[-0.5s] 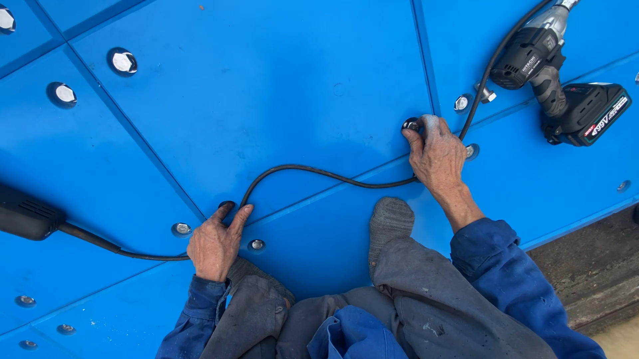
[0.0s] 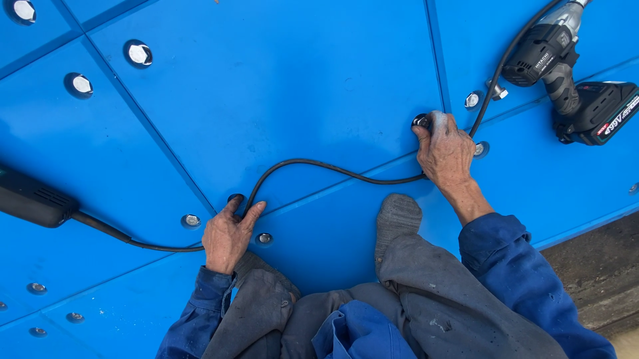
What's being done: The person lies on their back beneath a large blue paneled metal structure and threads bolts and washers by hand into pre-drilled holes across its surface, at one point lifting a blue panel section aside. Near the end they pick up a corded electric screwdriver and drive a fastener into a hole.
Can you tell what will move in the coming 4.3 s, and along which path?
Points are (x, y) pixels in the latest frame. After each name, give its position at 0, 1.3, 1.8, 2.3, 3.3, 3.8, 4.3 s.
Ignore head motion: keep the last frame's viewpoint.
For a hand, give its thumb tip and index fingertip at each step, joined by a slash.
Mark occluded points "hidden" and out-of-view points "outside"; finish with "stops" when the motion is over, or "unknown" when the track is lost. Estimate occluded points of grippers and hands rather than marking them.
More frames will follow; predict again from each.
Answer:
green corded Makita rotary tool: (30, 197) (30, 197) (30, 197) (30, 197) (30, 197) (30, 197) outside
silver hex bolt: (420, 121) (443, 125) (435, 126) (427, 127) (481, 158) (504, 171) (504, 171)
silver flat washer: hidden hidden hidden (423, 124) (358, 104) (303, 98) (301, 100)
left hand: (263, 208)/(238, 200) (272, 254)/(250, 227) (235, 243)/(225, 218) (323, 213)/(319, 185) (373, 118)/(366, 113) (308, 106)/(298, 100) (66, 201)/outside
right hand: (415, 127)/(430, 120) (438, 135)/(447, 131) (427, 141)/(422, 127) (440, 143)/(443, 125) (495, 136)/(499, 120) (441, 168)/(445, 163) (439, 170)/(446, 156)

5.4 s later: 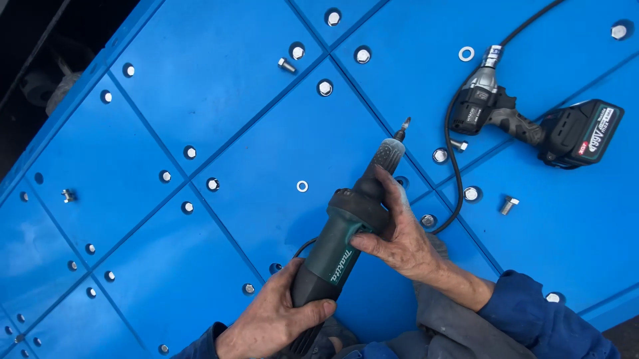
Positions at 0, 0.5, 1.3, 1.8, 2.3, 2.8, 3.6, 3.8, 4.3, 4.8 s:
green corded Makita rotary tool: (344, 237) (359, 245) (370, 228) (380, 212) (376, 222) (381, 210) (384, 205) (386, 201) (390, 206) (371, 216)
right hand: (359, 244)/(376, 172) (404, 204)/(382, 194) (400, 179)/(385, 190) (402, 174)/(384, 183) (403, 175)/(387, 183) (408, 171)/(388, 179) (410, 168)/(390, 180) (409, 168)/(389, 180) (412, 170)/(395, 180) (410, 168)/(395, 182)

